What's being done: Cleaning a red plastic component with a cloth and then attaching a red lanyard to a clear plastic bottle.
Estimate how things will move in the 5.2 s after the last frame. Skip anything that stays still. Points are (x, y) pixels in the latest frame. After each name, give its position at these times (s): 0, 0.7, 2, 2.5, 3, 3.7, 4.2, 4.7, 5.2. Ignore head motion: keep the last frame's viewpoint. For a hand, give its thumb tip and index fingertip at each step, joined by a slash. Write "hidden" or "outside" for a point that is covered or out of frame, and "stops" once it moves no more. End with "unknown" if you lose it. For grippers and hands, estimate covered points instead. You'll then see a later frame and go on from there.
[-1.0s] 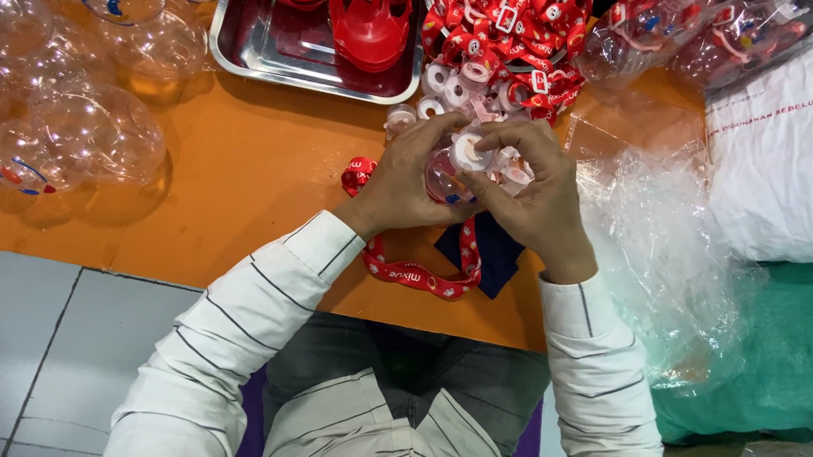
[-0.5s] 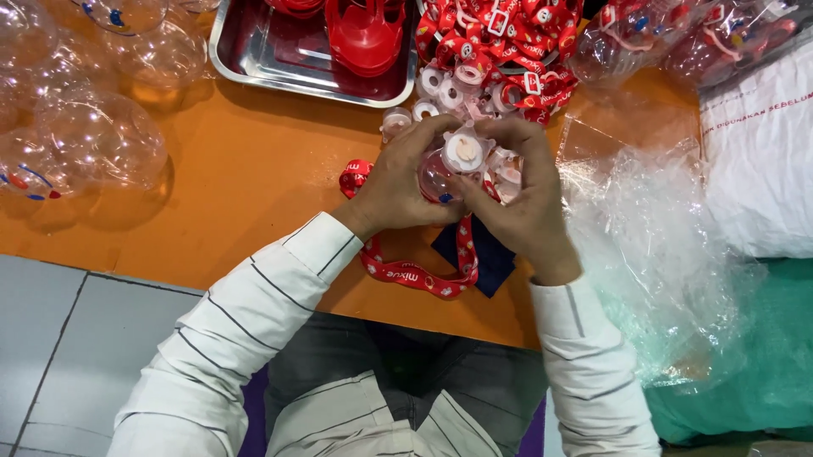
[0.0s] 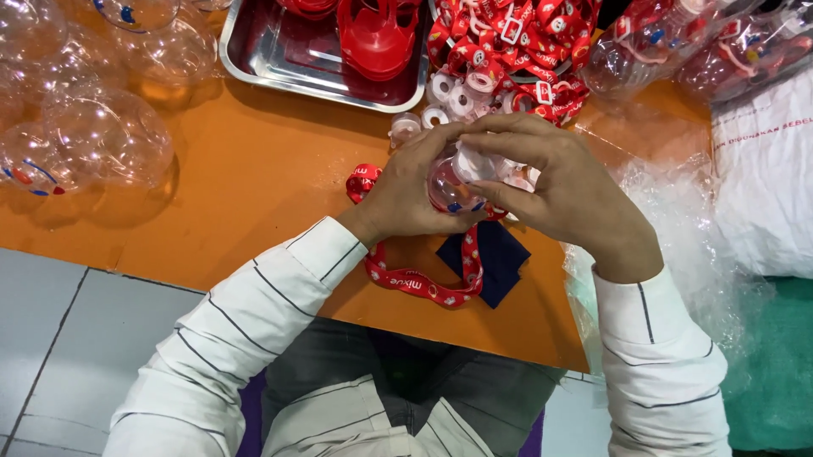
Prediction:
clear plastic bottle with red cover: (457, 183) (460, 184) (462, 187) (468, 188) (474, 194) (494, 219) (516, 195) (516, 178) (462, 175)
white crown-shaped bottle cap: (474, 161) (480, 162) (481, 164) (480, 165) (486, 168) (489, 297) (497, 273) (487, 244) hidden
red printed lanyard: (413, 282) (413, 282) (413, 282) (413, 282) (413, 282) (444, 317) (454, 316) (399, 276) (422, 271)
left hand: (484, 216)/(473, 127) (486, 212)/(471, 134) (491, 216)/(473, 134) (494, 219)/(478, 130) (480, 226)/(474, 139) (502, 305)/(511, 246) (483, 278)/(456, 113) (392, 188)/(400, 167) (461, 244)/(445, 113)
right hand: (473, 187)/(461, 143) (467, 192)/(465, 116) (475, 180)/(471, 151) (498, 190)/(527, 100) (466, 237)/(518, 162) (562, 176)/(480, 174) (489, 242)/(550, 122) (491, 230)/(562, 124) (450, 221)/(503, 128)

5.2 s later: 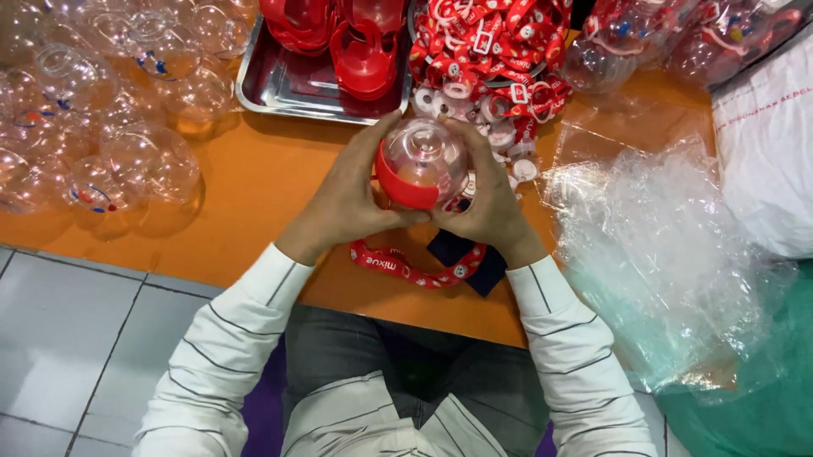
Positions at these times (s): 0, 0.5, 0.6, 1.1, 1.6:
clear plastic bottle with red cover: (422, 165) (425, 160) (431, 156) (438, 160) (438, 160)
left hand: (428, 226)/(400, 113) (445, 214)/(393, 120) (442, 209)/(391, 124) (433, 228)/(391, 152) (573, 302)/(580, 284)
right hand: (420, 208)/(452, 121) (417, 211)/(473, 112) (434, 202)/(472, 116) (492, 191)/(523, 142) (637, 243)/(707, 239)

